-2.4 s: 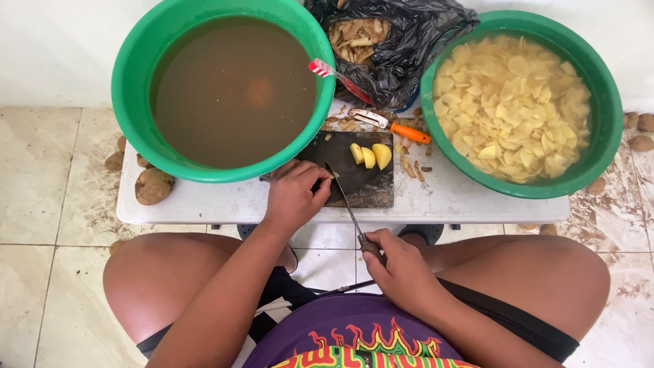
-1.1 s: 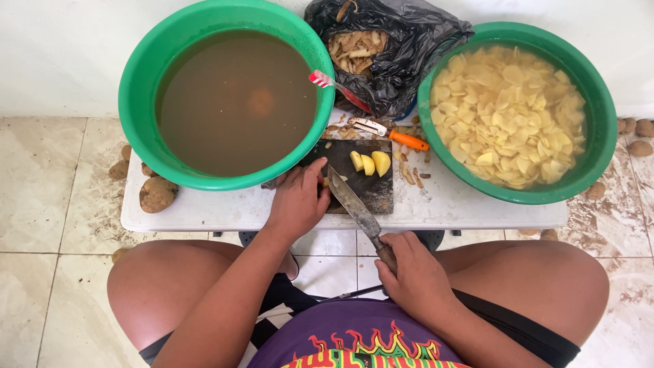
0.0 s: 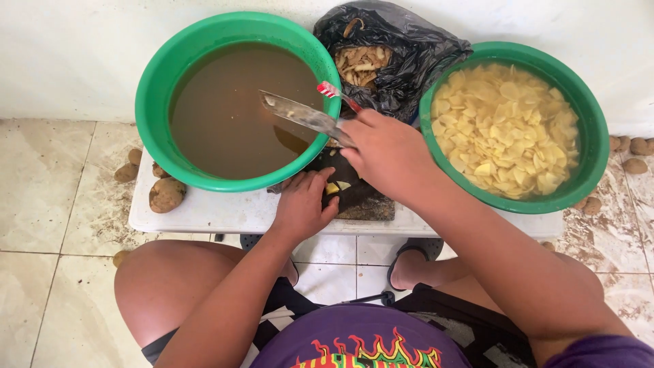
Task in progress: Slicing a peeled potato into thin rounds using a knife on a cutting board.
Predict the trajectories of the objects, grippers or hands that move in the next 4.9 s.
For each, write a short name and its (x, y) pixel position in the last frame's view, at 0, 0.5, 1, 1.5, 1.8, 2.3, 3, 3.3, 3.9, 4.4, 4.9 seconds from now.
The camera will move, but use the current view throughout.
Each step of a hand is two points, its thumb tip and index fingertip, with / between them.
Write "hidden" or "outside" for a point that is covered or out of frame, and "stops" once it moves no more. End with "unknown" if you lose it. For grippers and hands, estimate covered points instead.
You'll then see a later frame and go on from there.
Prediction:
kitchen knife with dark handle: (319, 122) (290, 108) (318, 123) (389, 142) (391, 128) (349, 115) (390, 201) (365, 208) (369, 212) (357, 220) (356, 219)
left hand: (335, 199)/(331, 171) (335, 199)/(332, 171) (336, 199)/(333, 172) (334, 199)/(333, 173) (335, 197)/(334, 175) (335, 198)/(334, 178) (336, 192)/(334, 189) stops
right hand: (343, 150)/(346, 137) (316, 129)/(319, 116) (348, 121)/(345, 124) (439, 141)/(435, 157) (436, 153)/(428, 151) (400, 131)/(385, 129) (390, 238)/(394, 206) (374, 244)/(373, 218) (378, 245)/(376, 222) (369, 259)/(363, 223) (372, 261)/(365, 226)

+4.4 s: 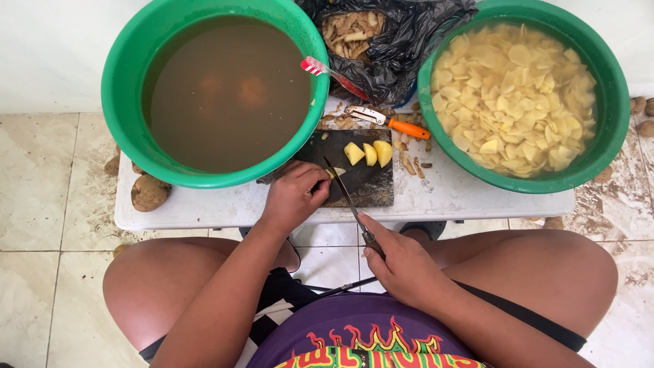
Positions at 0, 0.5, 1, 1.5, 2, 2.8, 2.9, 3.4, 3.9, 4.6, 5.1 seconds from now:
left hand: (325, 178)/(327, 178) (324, 178)/(327, 179) (325, 178)/(327, 177) (327, 178)/(327, 180) (323, 178)/(327, 179) (324, 178)/(326, 178) (324, 178)/(327, 178) (324, 177)/(327, 177) (322, 177)/(326, 177) (323, 184)/(330, 157) (323, 181)/(324, 179)
right hand: (368, 252)/(360, 213) (371, 253)/(362, 216) (375, 255)/(365, 218) (366, 240)/(357, 213) (376, 262)/(366, 226) (375, 256)/(365, 219) (376, 257)/(365, 219) (374, 255)/(364, 220) (376, 258)/(365, 224) (378, 253)/(368, 219) (373, 257)/(363, 219)

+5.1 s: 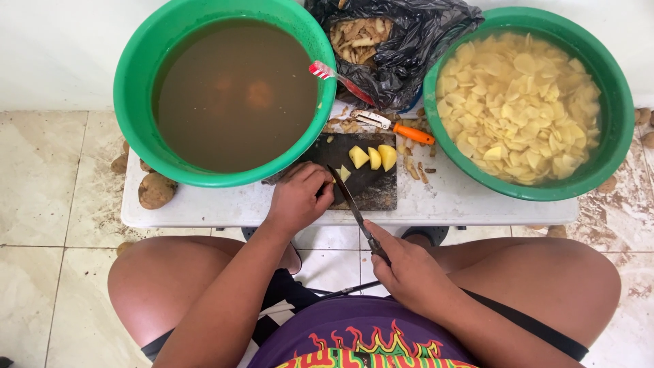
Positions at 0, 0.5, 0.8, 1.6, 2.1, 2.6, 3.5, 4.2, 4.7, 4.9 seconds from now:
right hand: (376, 259)/(367, 222) (376, 260)/(368, 222) (376, 258)/(367, 220) (377, 262)/(366, 225) (389, 255)/(370, 223) (383, 252)/(375, 214) (379, 258)/(370, 221) (375, 259)/(365, 223) (380, 262)/(366, 227) (380, 261)/(369, 222)

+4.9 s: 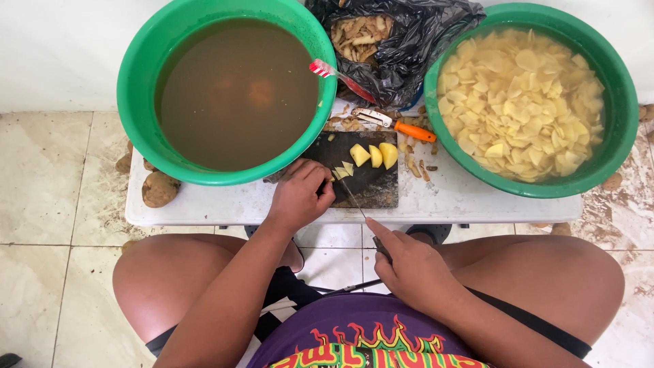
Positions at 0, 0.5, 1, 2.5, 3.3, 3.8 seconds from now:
right hand: (381, 258)/(370, 220) (379, 257)/(370, 219) (369, 249)/(362, 220) (376, 258)/(367, 220) (373, 254)/(362, 219) (379, 254)/(371, 218)

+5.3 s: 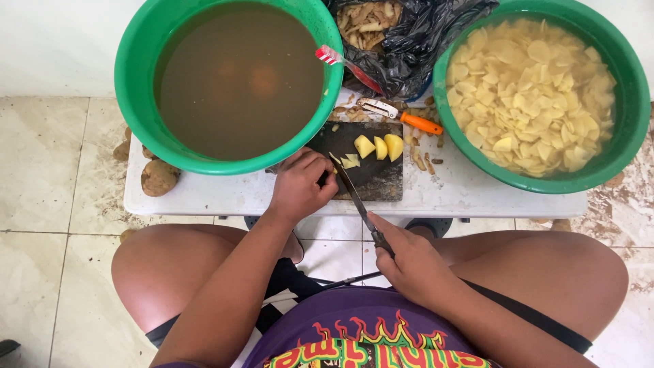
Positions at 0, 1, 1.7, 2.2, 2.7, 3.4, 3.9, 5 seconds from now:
kitchen knife with dark handle: (360, 204) (366, 205) (358, 205) (354, 206) (361, 209) (370, 200) (377, 198) (396, 197)
left hand: (326, 171)/(328, 173) (324, 171)/(326, 175) (324, 171)/(327, 174) (329, 172)/(329, 173) (330, 173)/(328, 172) (331, 174)/(329, 160) (339, 176)/(347, 155) (341, 170)/(347, 146)
right hand: (382, 252)/(372, 215) (386, 249)/(376, 212) (381, 247)/(370, 212) (376, 246)/(364, 214) (385, 247)/(373, 214) (385, 238)/(378, 206) (396, 239)/(386, 215) (424, 230)/(415, 207)

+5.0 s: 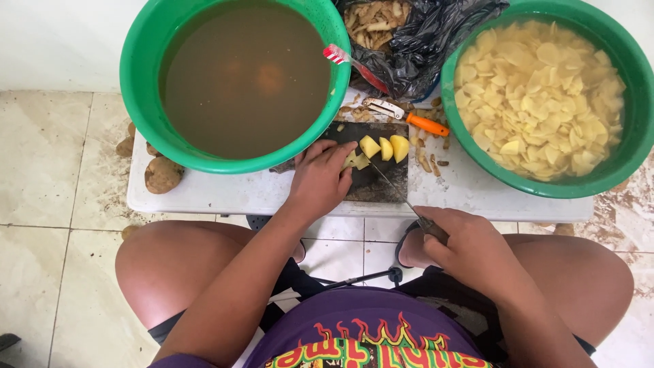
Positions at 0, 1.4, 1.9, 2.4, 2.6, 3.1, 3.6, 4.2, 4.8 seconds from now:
kitchen knife with dark handle: (403, 198) (362, 206) (359, 205) (352, 203) (351, 215) (363, 203) (351, 210) (359, 206) (371, 208)
small peeled potato piece: hidden (335, 175) (335, 174) (335, 173) (335, 173) (336, 167) (319, 168) (332, 175) (327, 175)
left hand: (347, 170)/(354, 145) (326, 180)/(328, 179) (328, 180)/(329, 180) (330, 179)/(330, 178) (331, 179)/(330, 178) (335, 181)/(328, 163) (312, 176)/(311, 171) (326, 180)/(324, 175) (323, 180)/(319, 179)
right hand: (431, 232)/(422, 208) (379, 238)/(377, 211) (375, 234)/(372, 208) (368, 232)/(365, 206) (368, 244)/(364, 218) (374, 239)/(373, 212) (368, 248)/(366, 223) (369, 234)/(370, 203) (386, 238)/(383, 211)

